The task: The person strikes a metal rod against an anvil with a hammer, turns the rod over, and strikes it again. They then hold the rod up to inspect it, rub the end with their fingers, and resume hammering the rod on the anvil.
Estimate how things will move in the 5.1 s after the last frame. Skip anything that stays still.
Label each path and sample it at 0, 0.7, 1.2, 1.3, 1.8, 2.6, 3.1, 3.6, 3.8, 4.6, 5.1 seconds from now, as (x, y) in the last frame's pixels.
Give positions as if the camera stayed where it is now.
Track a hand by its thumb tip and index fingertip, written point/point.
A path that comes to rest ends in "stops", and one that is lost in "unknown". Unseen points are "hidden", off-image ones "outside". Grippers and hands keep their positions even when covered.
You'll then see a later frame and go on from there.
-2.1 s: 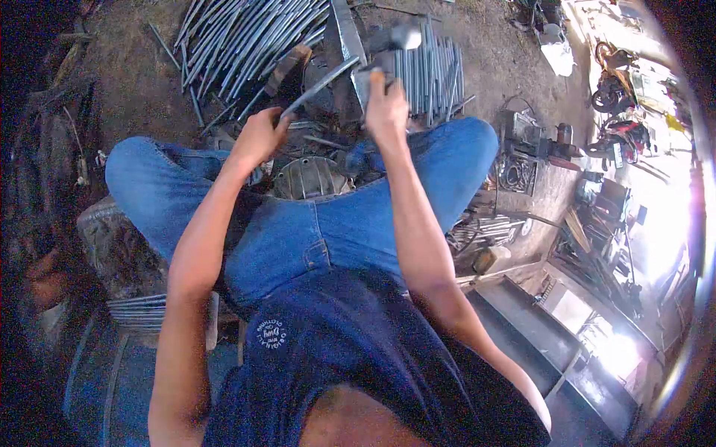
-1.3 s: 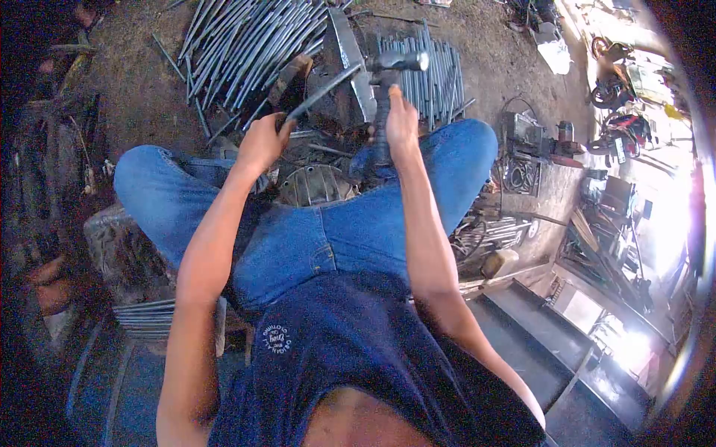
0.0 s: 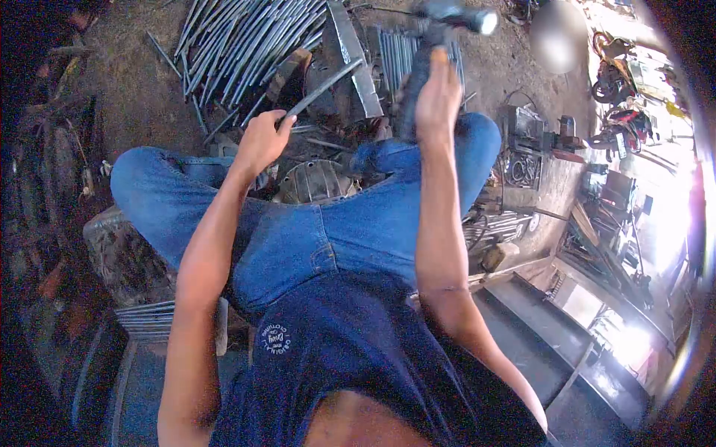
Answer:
hammer with black wrapped handle: (424, 60) (394, 100) (457, 53) (515, 29) (406, 97) (379, 115) (378, 115) (469, 57) (481, 50) (385, 106) (400, 102)
right hand: (436, 51)/(426, 62) (399, 96)/(392, 112) (479, 38)/(471, 48) (520, 19)/(485, 28) (418, 91)/(393, 109) (393, 101)/(371, 118) (393, 100)/(372, 121) (491, 49)/(458, 58) (484, 41)/(492, 49) (391, 100)/(380, 121) (395, 111)/(413, 127)

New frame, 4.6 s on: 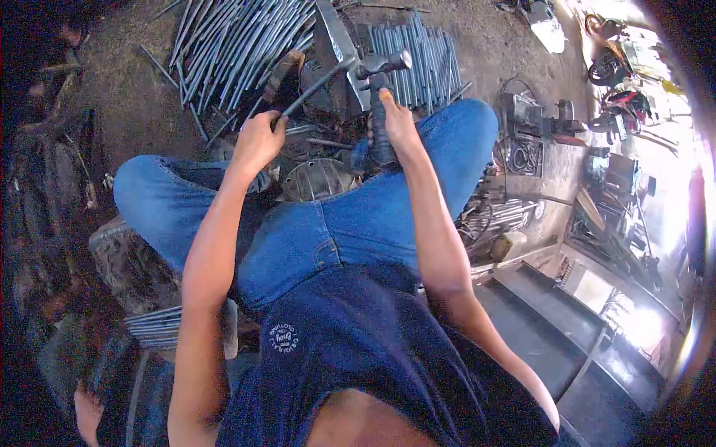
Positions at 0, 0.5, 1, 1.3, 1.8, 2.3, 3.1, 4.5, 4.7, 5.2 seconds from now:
hammer with black wrapped handle: (379, 98) (393, 93) (383, 96) (378, 97) (387, 87) (370, 98) (364, 75) (381, 87) (375, 97) (401, 68)
left hand: (284, 118)/(278, 116) (284, 115)/(276, 120) (282, 112)/(276, 117) (281, 113)/(277, 118) (280, 113)/(276, 119) (282, 115)/(272, 126) (285, 112)/(273, 124) (292, 120)/(279, 131) (291, 119)/(283, 129) (294, 119)/(284, 134)
right hand: (384, 93)/(376, 114) (388, 102)/(408, 117) (390, 117)/(405, 109) (372, 116)/(381, 124) (382, 103)/(404, 119) (362, 104)/(366, 120) (376, 56)/(359, 83) (398, 78)/(373, 101) (389, 89)/(369, 111) (420, 57)/(390, 84)

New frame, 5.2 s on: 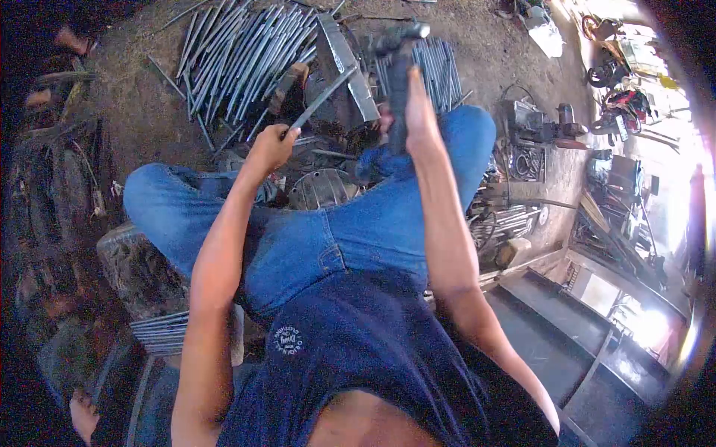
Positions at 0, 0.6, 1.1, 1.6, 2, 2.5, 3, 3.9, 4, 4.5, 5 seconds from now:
hammer with black wrapped handle: (399, 78) (379, 94) (378, 112) (471, 44) (373, 89) (373, 109) (521, 24) (379, 103) (406, 74) (375, 90) (379, 112)
right hand: (417, 68)/(389, 94) (392, 79)/(367, 101) (388, 103)/(368, 124) (509, 38)/(455, 46) (388, 73)/(364, 97) (385, 98)/(365, 127) (565, 31)/(493, 12) (395, 90)/(372, 116) (432, 65)/(396, 91) (393, 77)/(365, 102) (393, 101)/(374, 128)

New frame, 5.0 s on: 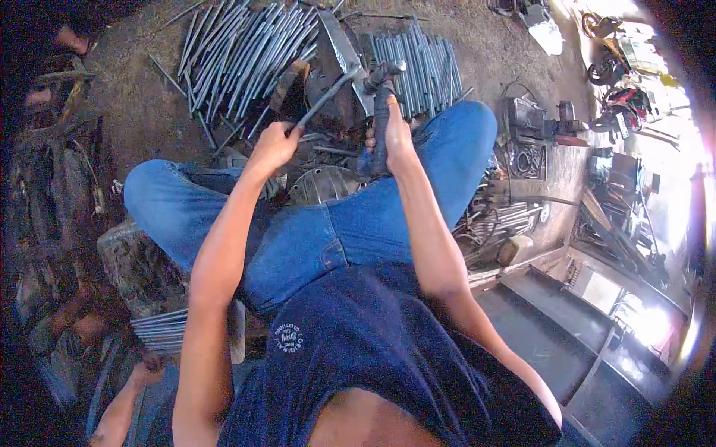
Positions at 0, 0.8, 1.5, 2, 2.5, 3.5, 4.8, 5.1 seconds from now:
hammer with black wrapped handle: (380, 106) (380, 91) (483, 40) (387, 101) (401, 88) (375, 108) (395, 85) (490, 37)
right hand: (394, 95)/(375, 122) (395, 81)/(373, 107) (528, 19)/(474, 26) (402, 92)/(380, 117) (417, 77)/(388, 105) (387, 98)/(368, 127) (407, 76)/(386, 105) (534, 24)/(476, 24)

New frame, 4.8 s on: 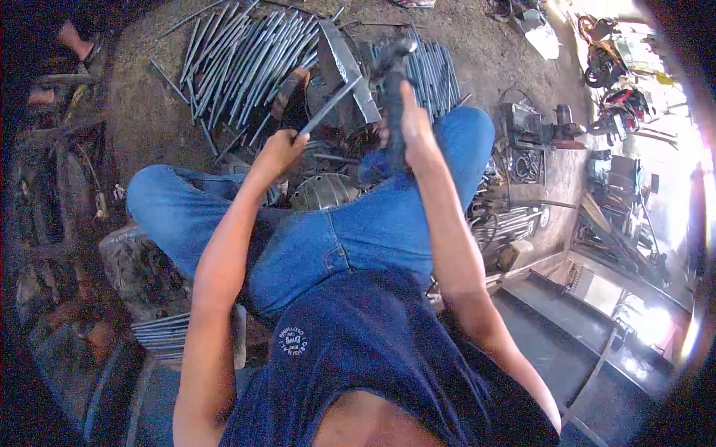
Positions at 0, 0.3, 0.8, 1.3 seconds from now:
hammer with black wrapped handle: (394, 92) (483, 43) (395, 114) (435, 81)
right hand: (405, 82)/(385, 112) (524, 27)/(470, 31) (410, 105)/(387, 128) (457, 59)/(423, 83)

